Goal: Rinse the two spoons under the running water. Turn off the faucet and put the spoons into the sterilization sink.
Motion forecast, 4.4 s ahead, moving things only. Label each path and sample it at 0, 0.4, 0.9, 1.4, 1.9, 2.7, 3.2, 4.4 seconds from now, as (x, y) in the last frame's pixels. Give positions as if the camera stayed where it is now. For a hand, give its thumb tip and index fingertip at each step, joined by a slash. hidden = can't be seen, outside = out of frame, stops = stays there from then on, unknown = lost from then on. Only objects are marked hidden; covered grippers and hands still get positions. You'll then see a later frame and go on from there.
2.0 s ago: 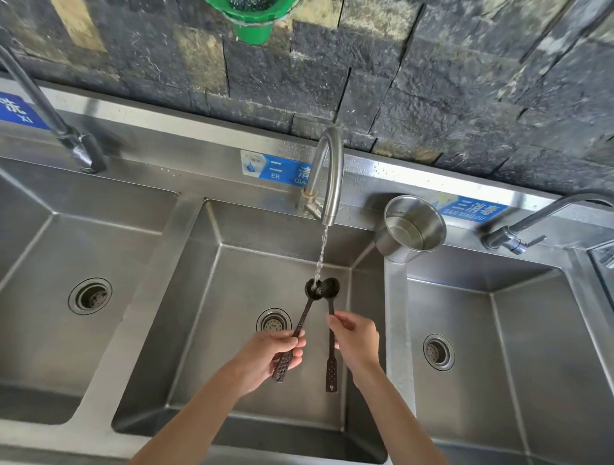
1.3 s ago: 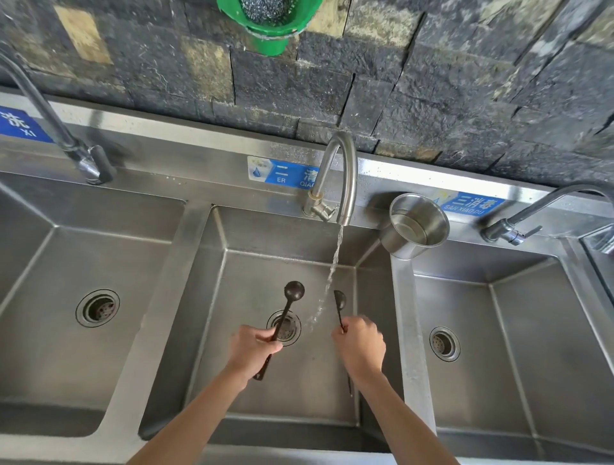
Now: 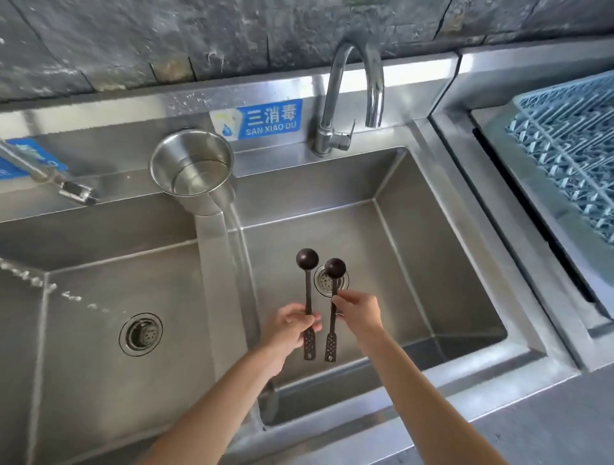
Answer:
dark brown long-handled spoon: (309, 303) (304, 311) (297, 326) stops
dark brown long-handled spoon: (333, 310) (326, 322) (313, 328) stops
left hand: (311, 321)/(314, 316) (306, 324)/(311, 314) (299, 338)/(297, 332) (299, 322)/(291, 316) (241, 273)/(227, 243) (17, 213)/(6, 189) (38, 188)/(35, 174) (111, 224)/(107, 206)
right hand: (337, 305)/(333, 307) (326, 318)/(326, 314) (313, 323)/(313, 320) (315, 306)/(317, 307) (259, 253)/(270, 227) (73, 213)/(83, 188) (69, 193)/(50, 198) (135, 200)/(145, 177)

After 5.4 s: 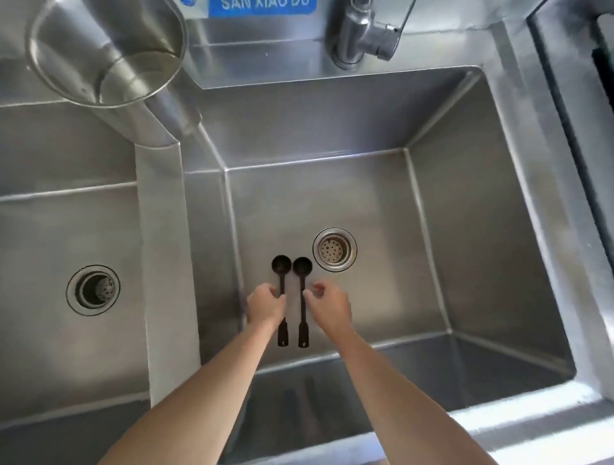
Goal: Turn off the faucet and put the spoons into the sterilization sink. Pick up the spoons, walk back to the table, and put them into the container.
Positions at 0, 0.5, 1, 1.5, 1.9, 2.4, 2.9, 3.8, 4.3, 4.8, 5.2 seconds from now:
dark brown long-handled spoon: (282, 300) (283, 298) (303, 235) (261, 176) (225, 205) (211, 442) hidden hidden hidden hidden hidden
dark brown long-handled spoon: (303, 302) (308, 303) (376, 253) (505, 229) (513, 287) outside hidden hidden hidden hidden hidden
left hand: (285, 295)/(276, 290) (283, 292)/(280, 288) (306, 243)/(314, 239) (223, 250)/(240, 236) (200, 225)/(214, 227) outside/(250, 400) unknown
right hand: (304, 291)/(312, 285) (307, 293)/(309, 290) (379, 244)/(376, 233) (520, 233)/(495, 225) (529, 295)/(521, 319) outside/(577, 426) unknown

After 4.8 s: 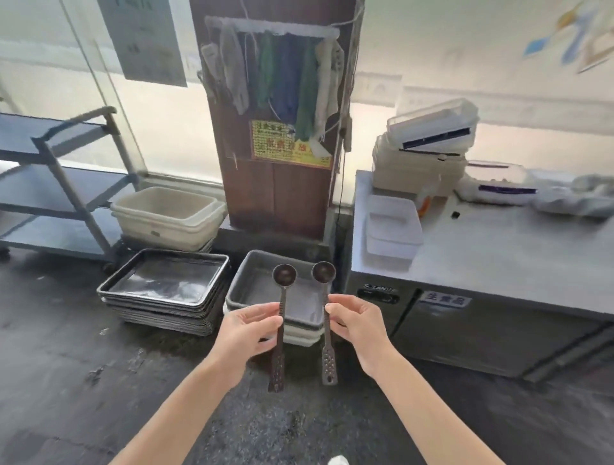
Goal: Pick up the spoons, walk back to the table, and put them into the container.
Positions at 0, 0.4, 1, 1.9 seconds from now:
dark brown long-handled spoon: (281, 326) (366, 252) (396, 209) (388, 223)
dark brown long-handled spoon: (327, 322) (398, 252) (418, 212) (399, 231)
left hand: (281, 321)/(283, 307) (367, 246)/(367, 239) (395, 206)/(398, 202) (384, 225)/(390, 218)
right hand: (327, 308)/(325, 300) (399, 241)/(397, 238) (420, 208)/(418, 202) (404, 229)/(399, 225)

